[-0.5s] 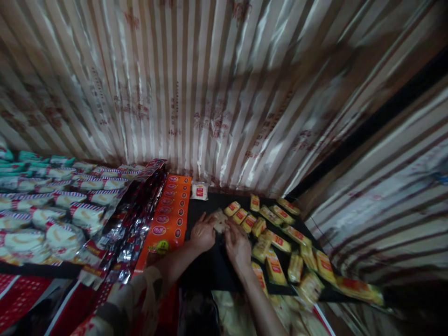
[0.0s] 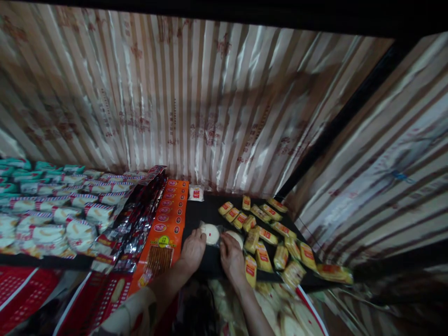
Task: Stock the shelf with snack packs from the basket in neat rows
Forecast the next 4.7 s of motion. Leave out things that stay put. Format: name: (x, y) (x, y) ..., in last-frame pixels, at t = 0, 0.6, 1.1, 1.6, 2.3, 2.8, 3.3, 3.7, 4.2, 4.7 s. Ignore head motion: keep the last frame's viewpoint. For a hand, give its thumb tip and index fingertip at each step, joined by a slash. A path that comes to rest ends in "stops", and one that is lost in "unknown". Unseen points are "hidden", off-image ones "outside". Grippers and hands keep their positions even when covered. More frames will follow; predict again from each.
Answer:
white round cake pack with red label: (210, 233) (210, 247) (208, 240) (207, 244) (199, 210) (197, 199) stops
white round cake pack with red label: (235, 240) (235, 240) (235, 240) (235, 240) (235, 240) (235, 240) (235, 240) (235, 240) (219, 256) (206, 265)
left hand: (199, 241)/(204, 238) (201, 239)/(205, 238) (199, 236)/(198, 233) (203, 238)/(200, 237) (198, 228)/(199, 223) (197, 214)/(198, 207) (200, 210)/(199, 202) (198, 215)/(203, 210) (202, 259)/(209, 257) (199, 276)/(201, 254)
right hand: (224, 242)/(219, 235) (210, 255)/(211, 237) (215, 243)/(215, 238) (215, 235)/(218, 226) (206, 213)/(205, 213) (204, 202)/(203, 200) (203, 203)/(202, 200) (210, 210)/(211, 205) (211, 277)/(204, 256) (215, 271)/(205, 263)

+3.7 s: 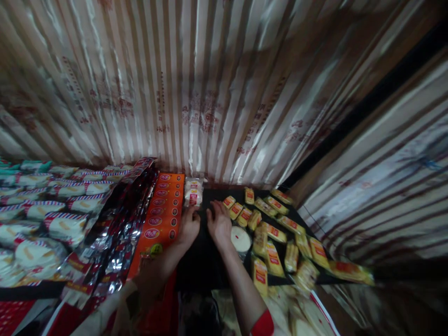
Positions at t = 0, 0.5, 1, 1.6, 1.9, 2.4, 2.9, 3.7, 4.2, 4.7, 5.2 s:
white round cake pack with red label: (240, 240) (224, 262) (210, 283) (209, 263) (210, 238) (197, 210) (195, 205) stops
yellow snack pack with red label: (260, 275) (260, 275) (260, 275) (260, 275) (260, 275) (260, 275) (260, 275) (260, 275) (259, 268) (247, 258) (249, 281)
left hand: (198, 216)/(202, 209) (205, 272)/(213, 270) (202, 299)/(203, 269) (200, 270)/(202, 268) (195, 256)/(192, 239) (194, 231)/(197, 215) (193, 224)/(196, 209) (205, 242)/(214, 234) (222, 285)/(234, 281) (230, 315)/(239, 306) outside/(240, 305)
right hand: (211, 210)/(211, 202) (216, 289)/(206, 264) (225, 298)/(210, 285) (221, 277)/(221, 260) (217, 243)/(217, 239) (204, 209)/(203, 208) (202, 205)/(203, 203) (221, 231)/(217, 223) (256, 286)/(257, 267) (250, 284)/(244, 264) (262, 310)/(254, 284)

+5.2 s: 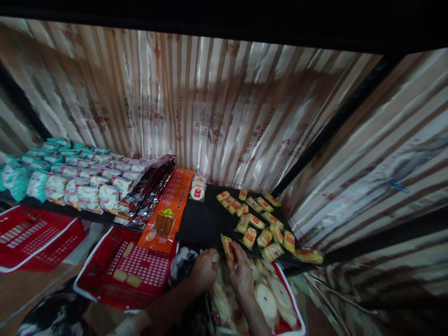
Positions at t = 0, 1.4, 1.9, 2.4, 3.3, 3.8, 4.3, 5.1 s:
white round cake pack with red label: hidden hidden hidden hidden (217, 255) (210, 256) (204, 221) (198, 198)
right hand: (230, 256)/(230, 244) (239, 248)/(236, 239) (229, 280)/(232, 264) (229, 277)/(224, 271) (238, 266)/(233, 258) (218, 258)/(223, 241) (210, 224)/(208, 221) (203, 200)/(204, 199)

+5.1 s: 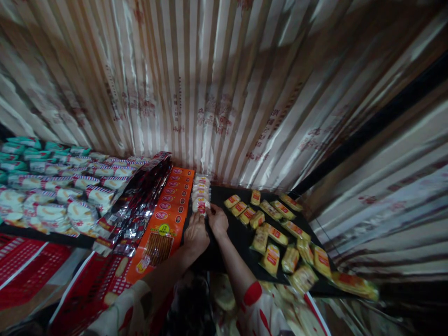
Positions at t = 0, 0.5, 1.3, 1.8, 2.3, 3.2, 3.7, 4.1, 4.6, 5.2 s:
white round cake pack with red label: hidden hidden hidden hidden hidden outside (276, 334) outside (235, 315) (214, 251)
left hand: (202, 230)/(202, 215) (204, 241)/(208, 229) outside/(225, 306) outside outside outside outside/(249, 309) outside (228, 321)/(229, 310) (210, 282)/(209, 252)
right hand: (208, 208)/(209, 206) (216, 226)/(217, 217) (218, 253)/(214, 243) outside outside outside outside outside outside/(246, 320) (222, 249)/(221, 244)

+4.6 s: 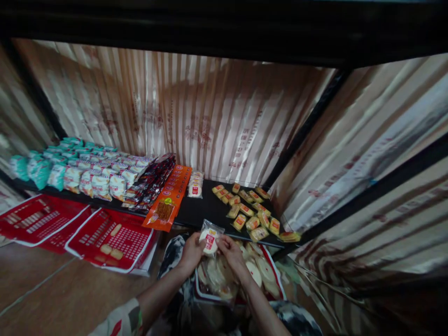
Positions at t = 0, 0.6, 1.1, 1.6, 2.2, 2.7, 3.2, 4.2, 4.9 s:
white round cake pack with red label: (209, 240) (201, 212) (197, 198) (196, 197) (195, 194) stops
white round cake pack with red label: hidden hidden hidden hidden hidden hidden (226, 268) (208, 223) (198, 206)
left hand: (205, 241)/(206, 239) (196, 224)/(198, 210) (194, 211)/(197, 198) (194, 206)/(197, 196) (218, 258)/(224, 249) (226, 281)/(227, 271) (218, 261)/(225, 265) (204, 215)/(205, 215) (191, 206)/(191, 199)
right hand: (216, 240)/(215, 241) (205, 207)/(206, 208) (201, 193)/(200, 194) (201, 193)/(201, 191) (233, 248)/(230, 245) (233, 282)/(229, 272) (235, 281)/(230, 271) (218, 219)/(216, 219) (203, 201)/(202, 201)

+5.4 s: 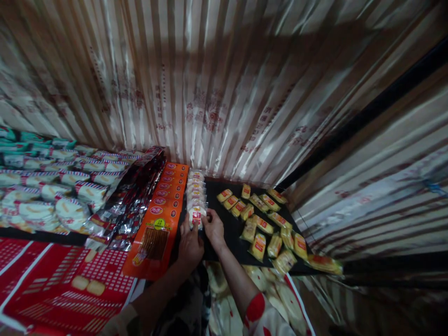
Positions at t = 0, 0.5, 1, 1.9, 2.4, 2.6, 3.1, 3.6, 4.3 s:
white round cake pack with red label: hidden hidden hidden (242, 323) (239, 292) (228, 283) (208, 239) (196, 226) (196, 224)
left hand: (197, 238)/(198, 221) (197, 237)/(198, 219) (233, 335)/(236, 314) (240, 325)/(239, 317) (227, 281)/(221, 261) (217, 272)/(217, 268) (200, 235)/(197, 219) (193, 237)/(196, 223) (201, 246)/(202, 227)
right hand: (203, 215)/(204, 211) (204, 217)/(204, 211) (252, 307)/(246, 295) outside/(243, 316) (245, 301)/(240, 283) (238, 291)/(228, 282) (215, 240)/(214, 234) (202, 224)/(203, 221) (211, 217)/(211, 211)

